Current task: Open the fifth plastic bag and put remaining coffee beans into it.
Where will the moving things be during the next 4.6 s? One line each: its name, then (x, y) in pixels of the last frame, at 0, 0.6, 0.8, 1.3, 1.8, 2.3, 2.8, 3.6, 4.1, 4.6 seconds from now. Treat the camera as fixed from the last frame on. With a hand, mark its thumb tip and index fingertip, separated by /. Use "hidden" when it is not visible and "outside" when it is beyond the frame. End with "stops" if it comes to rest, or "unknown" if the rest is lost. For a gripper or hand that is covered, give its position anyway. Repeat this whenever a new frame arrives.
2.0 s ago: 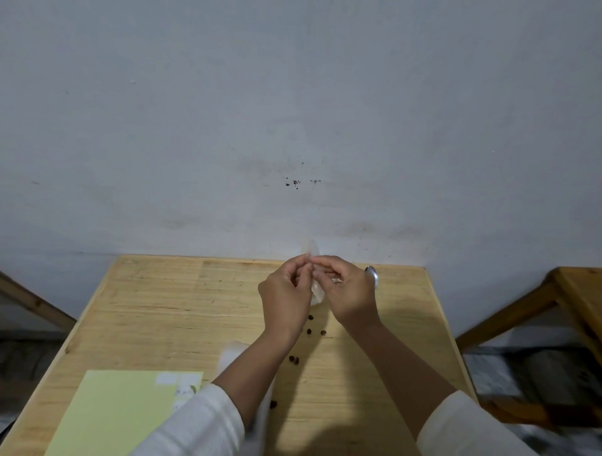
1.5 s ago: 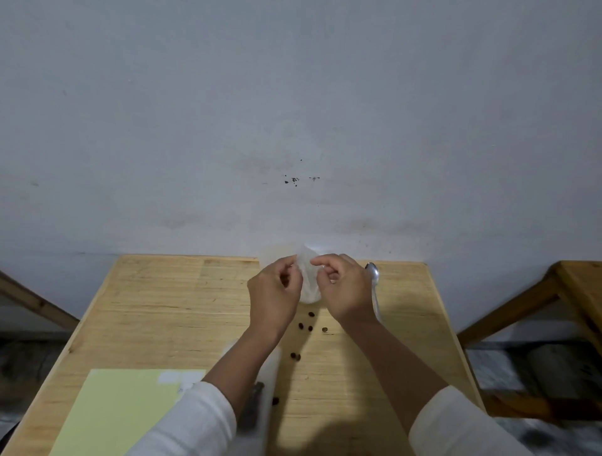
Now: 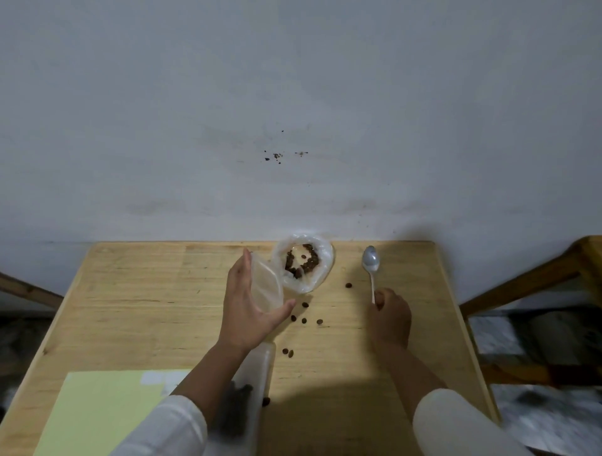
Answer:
clear zip bag: (264, 284) (266, 290) (271, 290) (278, 288) (282, 283) (278, 279) (278, 280) (279, 282) (281, 281) (284, 279)
metal spoon: (373, 277) (327, 264) (317, 268) (317, 261) (316, 259) (325, 243) (307, 234) (325, 256) (329, 239) (324, 251)
portion of coffee beans: (302, 262) (302, 262) (302, 262) (301, 259) (302, 257) (301, 253) (302, 249) (302, 254) (299, 250) (301, 244)
left hand: (298, 300)/(245, 244) (301, 299)/(250, 252) (302, 302)/(257, 253) (307, 298)/(268, 252) (307, 293)/(280, 247) (306, 291)/(274, 247) (306, 288)/(273, 244) stops
right hand: (374, 304)/(372, 297) (342, 284)/(340, 281) (331, 272)/(328, 277) (338, 258)/(328, 268) (336, 268)/(325, 269) (358, 248)/(340, 253) (344, 235)/(327, 243) (353, 265)/(340, 266) (369, 240)/(352, 246) (359, 258)/(346, 258)

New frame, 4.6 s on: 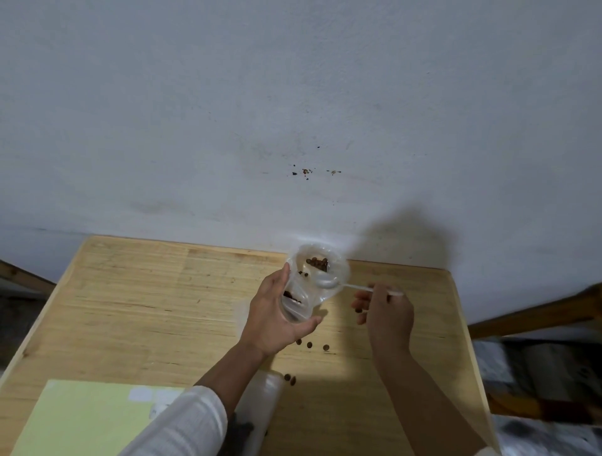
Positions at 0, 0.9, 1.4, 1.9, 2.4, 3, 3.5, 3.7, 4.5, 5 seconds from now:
clear zip bag: (295, 301) (293, 310) (296, 306) (298, 307) (298, 313) (298, 312) (298, 310) (299, 309) (304, 314) (295, 304)
metal spoon: (354, 287) (345, 285) (360, 283) (359, 284) (342, 291) (345, 286) (347, 290) (349, 292) (351, 286) (353, 292)
portion of coffee beans: (317, 264) (291, 306) (291, 299) (295, 301) (297, 310) (296, 307) (296, 305) (297, 304) (301, 312) (293, 302)
left hand: (320, 318)/(288, 259) (319, 327)/(289, 267) (320, 319)/(288, 263) (324, 320)/(289, 263) (326, 332)/(294, 269) (322, 329)/(291, 268) (328, 323)/(290, 266) (328, 323)/(290, 266) (330, 331)/(295, 270) (319, 322)/(283, 265)
right hand: (380, 287)/(365, 286) (361, 296)/(351, 289) (388, 287)/(372, 282) (390, 280)/(371, 282) (363, 301)/(351, 294) (366, 293)/(354, 288) (386, 276)/(367, 280) (388, 278)/(366, 283) (369, 294)/(361, 288) (383, 293)/(368, 288)

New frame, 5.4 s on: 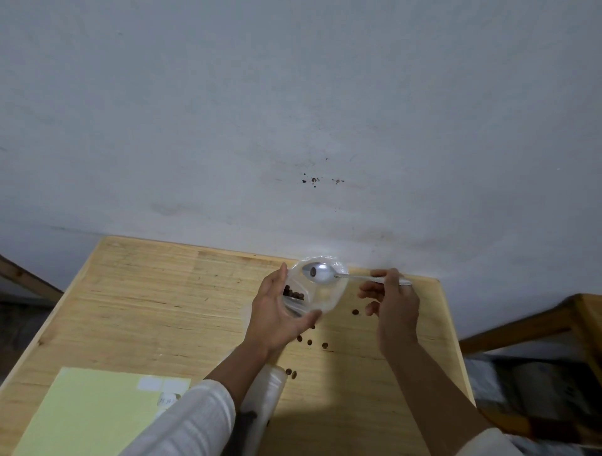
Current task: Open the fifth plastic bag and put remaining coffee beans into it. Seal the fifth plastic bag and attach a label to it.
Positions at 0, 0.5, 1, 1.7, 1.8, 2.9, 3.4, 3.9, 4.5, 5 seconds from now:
clear zip bag: (295, 296) (290, 293) (301, 307) (336, 329) (329, 330) (132, 417) (121, 405) (94, 444) (39, 420) (49, 433)
metal spoon: (356, 276) (350, 294) (386, 323) (381, 328) stops
portion of coffee beans: (293, 294) (288, 292) (300, 306) (337, 328) (329, 328) (118, 420) (97, 431) outside (26, 443) (42, 452)
small white label: hidden hidden hidden hidden hidden hidden hidden hidden outside (159, 409)
left hand: (320, 312)/(282, 261) (320, 308)/(275, 251) (320, 319)/(281, 262) (368, 350)/(310, 272) (367, 363)/(307, 270) (165, 316)/(157, 317) (158, 298)/(151, 302) (163, 334)/(156, 331) (73, 345)/(74, 342) (54, 371)/(62, 365)
right hand: (390, 272)/(372, 275) (375, 303)/(370, 301) (394, 343)/(395, 342) (340, 309)/(333, 308) (333, 304)/(328, 307) (222, 333)/(208, 334) (205, 316)/(201, 318) (160, 337)/(172, 338) (161, 364)/(154, 358) (179, 391)/(177, 391)

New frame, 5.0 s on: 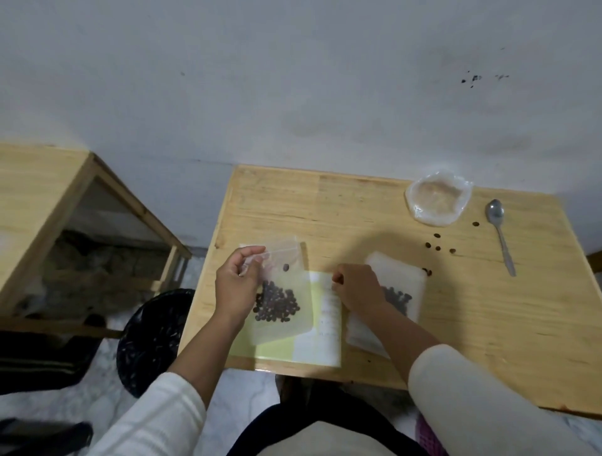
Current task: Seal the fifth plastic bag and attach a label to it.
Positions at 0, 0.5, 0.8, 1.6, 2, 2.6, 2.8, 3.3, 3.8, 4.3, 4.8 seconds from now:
clear zip bag: (277, 291) (285, 273) (250, 259) (238, 240) (251, 230) (285, 207) (290, 205) (297, 210) (293, 219) stops
portion of coffee beans: (276, 303) (287, 284) (257, 272) (249, 260) (258, 252) (288, 227) (293, 225) (298, 228) (295, 233) stops
clear zip bag of coffee beans: (388, 302) (388, 302) (388, 302) (388, 302) (388, 302) (388, 302) (388, 302) (388, 302) (388, 302) (383, 301) (373, 282)
small white label: (331, 290) (289, 238) (265, 222) (260, 204) (268, 194) (288, 187) (296, 193) (304, 203) stops
left hand: (259, 254)/(265, 249) (265, 232)/(279, 221) (256, 206)/(271, 197) (263, 199)/(259, 175) (262, 187)/(265, 169) (288, 187)/(285, 172) (293, 196)/(290, 187) (293, 226)/(287, 213) (320, 236)/(320, 224) (370, 290)/(370, 268) (360, 258)/(364, 242)
right hand: (338, 280)/(334, 281) (300, 237)/(298, 235) (283, 218)/(279, 216) (272, 209)/(272, 199) (284, 198)/(288, 182) (306, 209)/(304, 193) (310, 210)/(310, 199) (317, 225)/(319, 220) (352, 251)/(361, 248) (403, 290)/(418, 285) (397, 271)/(406, 260)

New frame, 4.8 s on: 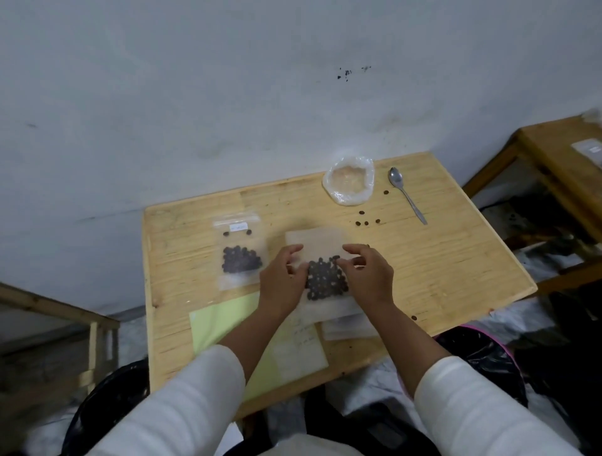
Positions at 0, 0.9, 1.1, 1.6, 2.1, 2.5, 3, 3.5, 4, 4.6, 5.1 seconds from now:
clear zip bag of coffee beans: (325, 275) (224, 322) (224, 322) (229, 322) (232, 310) (209, 309) (192, 302) (208, 271) (222, 238) (238, 240) (235, 242)
small white label: (295, 313) (295, 313) (297, 307) (285, 290) (229, 273) (210, 268) (190, 265) (204, 234) (216, 211) (233, 222) (233, 225)
left hand: (306, 260)/(304, 243) (205, 304)/(212, 287) (202, 305)/(210, 286) (210, 303)/(217, 283) (214, 279)/(224, 257) (196, 269)/(204, 252) (180, 261)/(181, 247) (193, 230)/(197, 218) (201, 214)/(204, 201) (225, 244)/(213, 232) (224, 252)/(215, 237)
right hand: (341, 258)/(344, 245) (300, 300)/(297, 293) (304, 299)/(297, 288) (294, 287)/(289, 285) (237, 268)/(235, 265) (217, 262)/(213, 264) (201, 268)/(191, 262) (216, 243)/(214, 225) (239, 226)/(236, 210) (255, 245)/(253, 234) (256, 261)/(255, 257)

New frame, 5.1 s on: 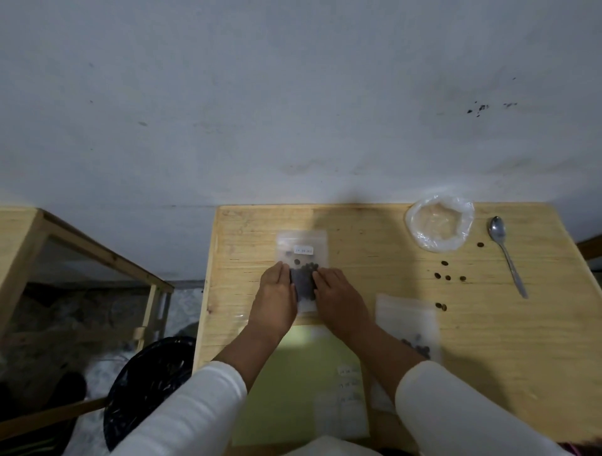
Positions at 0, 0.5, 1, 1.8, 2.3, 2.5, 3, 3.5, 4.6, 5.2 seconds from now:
clear zip bag of coffee beans: (409, 348) (409, 348) (401, 351) (299, 340) (280, 358) (275, 356) (278, 350) (267, 341) (268, 306) (303, 273)
small white label: (346, 370) (346, 370) (346, 370) (346, 370) (348, 370) (332, 345) (272, 320) (256, 314) (259, 276) (299, 252)
left hand: (289, 277)/(282, 256) (336, 302)/(338, 281) (384, 343)/(386, 324) (292, 320)/(297, 298) (273, 342)/(274, 316) (268, 340)/(268, 312) (268, 334)/(268, 295) (250, 312)/(252, 290) (242, 266)/(250, 253) (281, 284)/(276, 266)
right hand: (318, 295)/(317, 287) (385, 312)/(391, 293) (421, 349)/(433, 333) (358, 347)/(357, 331) (354, 365)/(353, 356) (341, 344)/(342, 339) (288, 316)/(287, 316) (272, 313)/(267, 300) (284, 313)/(281, 287) (321, 277)/(323, 263)

